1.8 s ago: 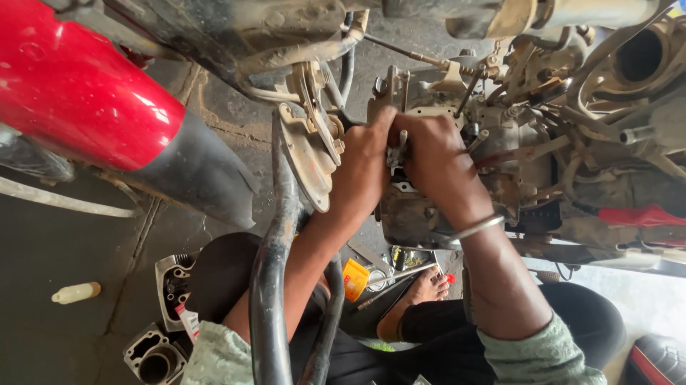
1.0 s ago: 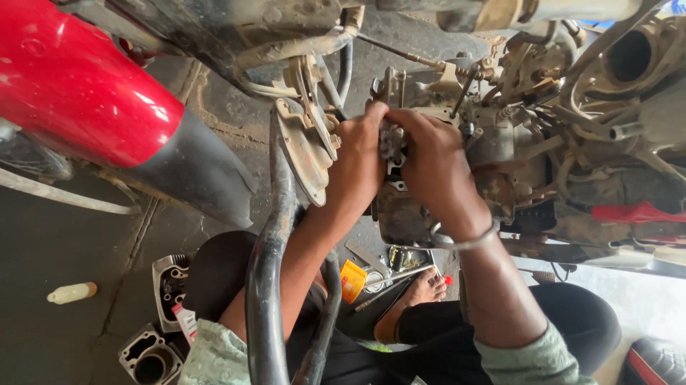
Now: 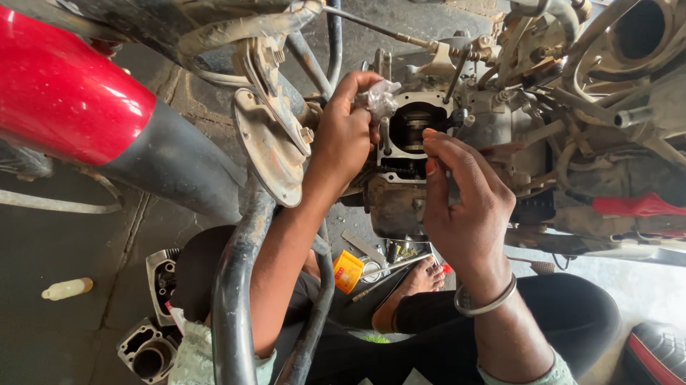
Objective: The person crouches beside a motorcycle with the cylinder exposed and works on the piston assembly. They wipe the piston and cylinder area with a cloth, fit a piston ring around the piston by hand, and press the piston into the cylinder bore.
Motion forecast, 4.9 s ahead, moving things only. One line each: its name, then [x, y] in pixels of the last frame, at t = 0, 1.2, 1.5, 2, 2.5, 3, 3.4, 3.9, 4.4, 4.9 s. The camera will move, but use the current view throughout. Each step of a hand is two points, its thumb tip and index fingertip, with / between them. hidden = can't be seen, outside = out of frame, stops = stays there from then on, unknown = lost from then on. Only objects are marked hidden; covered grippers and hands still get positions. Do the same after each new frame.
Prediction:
small crumpled grey cloth: [378, 99] [377, 120] [373, 117] [374, 110] [378, 119] [375, 120] [373, 121] [381, 117] [379, 121] [376, 119]
reddish-brown chain guide strip: [499, 151] [485, 140] [487, 138] [484, 143] [492, 143] [487, 142] [484, 148] [486, 147] [490, 150] [488, 157]
left hand: [369, 116]/[383, 82] [372, 119]/[385, 103] [369, 126]/[384, 90] [373, 111]/[382, 94] [376, 123]/[395, 96] [379, 113]/[397, 95] [370, 117]/[376, 107] [365, 115]/[384, 105] [366, 119]/[384, 98] [374, 120]/[397, 107]
right hand: [434, 160]/[432, 140] [401, 136]/[403, 100] [403, 133]/[389, 107] [396, 123]/[391, 99] [404, 118]/[401, 109] [404, 111]/[417, 103] [400, 119]/[390, 106] [398, 119]/[395, 119] [396, 118]/[394, 113] [409, 115]/[395, 130]

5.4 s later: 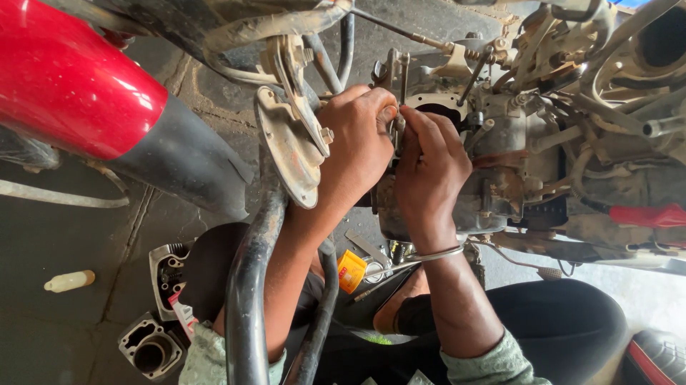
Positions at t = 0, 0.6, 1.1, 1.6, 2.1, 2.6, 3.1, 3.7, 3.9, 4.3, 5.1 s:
small crumpled grey cloth: [388, 118] [405, 119] hidden hidden hidden hidden hidden hidden [390, 128] [392, 131] [391, 133]
reddish-brown chain guide strip: [501, 158] [507, 150] [446, 159] stops
left hand: [390, 109]/[392, 104] [394, 123]/[414, 107] [381, 121]/[393, 114] [393, 121]/[403, 115] [403, 119]/[409, 113] [384, 142]/[410, 127] [389, 139]/[411, 124] [389, 127]/[407, 112] [398, 130]/[402, 119] [401, 138]/[408, 122] [394, 131]/[408, 125]
right hand: [414, 126]/[408, 107] [421, 121]/[412, 120] [515, 178]/[531, 163] [496, 189]/[515, 173] [487, 186]/[506, 168] [481, 187]/[500, 169] [475, 185]/[496, 167] [471, 186]/[491, 168] [471, 186]/[491, 167] [467, 185]/[487, 166] [462, 185]/[479, 168]

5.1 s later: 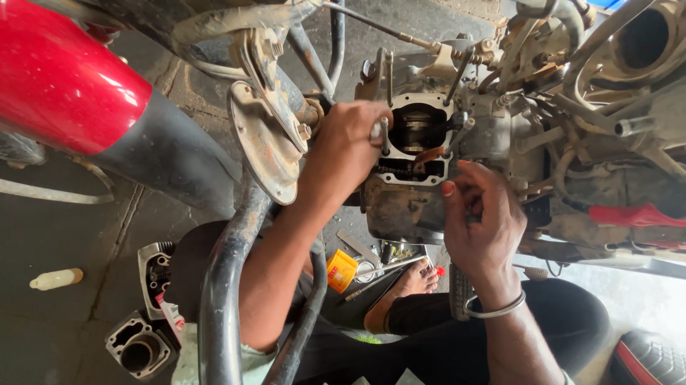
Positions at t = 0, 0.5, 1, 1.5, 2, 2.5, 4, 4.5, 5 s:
small crumpled grey cloth: [377, 130] [380, 125] [377, 124] [375, 123] [375, 127] [383, 129] [378, 119] [378, 119] [371, 114]
left hand: [380, 128]/[394, 122] [383, 131]/[392, 120] [378, 130]/[392, 125] [371, 130]/[383, 115] [371, 138]/[379, 121] [378, 135]/[395, 123] [386, 123]/[389, 109] [371, 123]/[389, 108] [373, 122]/[374, 107]

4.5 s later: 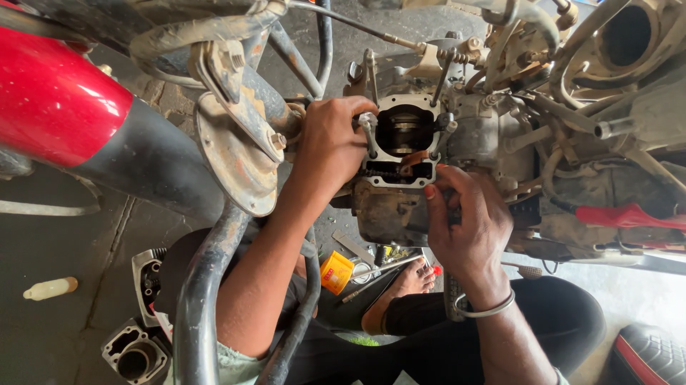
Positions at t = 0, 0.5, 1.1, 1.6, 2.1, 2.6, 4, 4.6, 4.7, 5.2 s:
small crumpled grey cloth: [366, 121] [359, 116] [359, 123] [362, 120] [359, 132] [361, 134] [362, 120] [363, 117] [363, 125] [358, 128]
left hand: [359, 126]/[377, 109] [361, 124]/[362, 109] [357, 130]/[366, 112] [359, 120]/[365, 109] [358, 139]/[362, 128] [360, 133]/[367, 125] [356, 123]/[364, 117] [358, 112]/[361, 105] [353, 120]/[360, 116] [354, 125]/[362, 115]

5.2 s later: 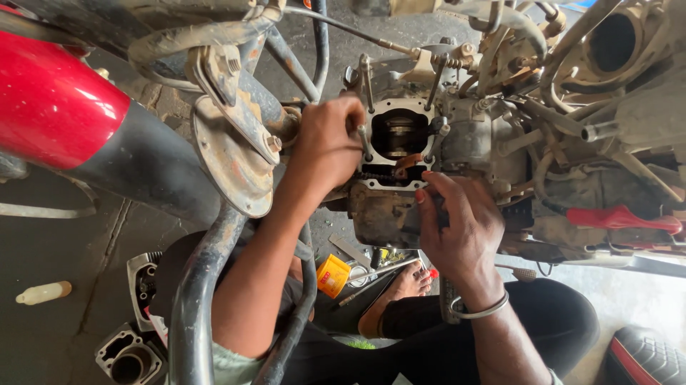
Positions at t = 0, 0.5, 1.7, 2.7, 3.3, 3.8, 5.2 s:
small crumpled grey cloth: [355, 128] [355, 129] [341, 115] [386, 182] [381, 244] [359, 301] hidden
left hand: [351, 125]/[359, 116] [354, 128]/[359, 122] [352, 116]/[339, 110] [421, 218]/[418, 202] [399, 156]/[391, 146] [404, 148]/[396, 135] [395, 142]/[388, 135]
right hand: [421, 189]/[429, 173] [420, 190]/[429, 173] [418, 189]/[424, 173] [404, 241]/[431, 200] [413, 286]/[389, 271] [367, 306]/[367, 299] [361, 288]/[369, 254]

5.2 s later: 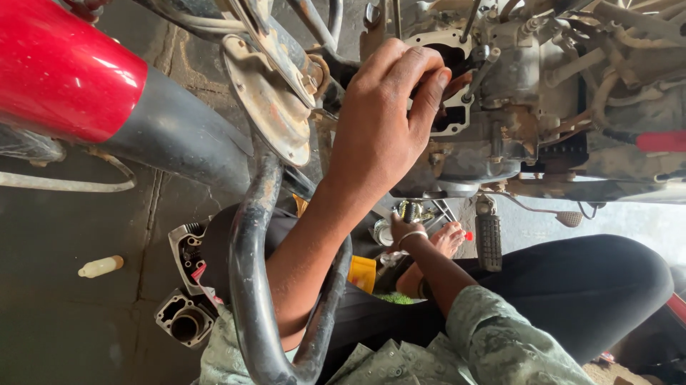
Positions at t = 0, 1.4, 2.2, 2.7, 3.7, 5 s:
silver piston: hidden hidden hidden [453, 278] [487, 159] [483, 150]
left hand: [446, 74]/[438, 67] [448, 81]/[440, 75] [452, 81]/[442, 78] [506, 115]/[504, 96] [449, 115]/[486, 126] [479, 120]/[479, 122]
right hand: [390, 254]/[395, 221] [373, 244]/[380, 229] [382, 223]/[375, 221] [454, 316]/[437, 258] [488, 193]/[512, 155] [494, 287]/[484, 196]

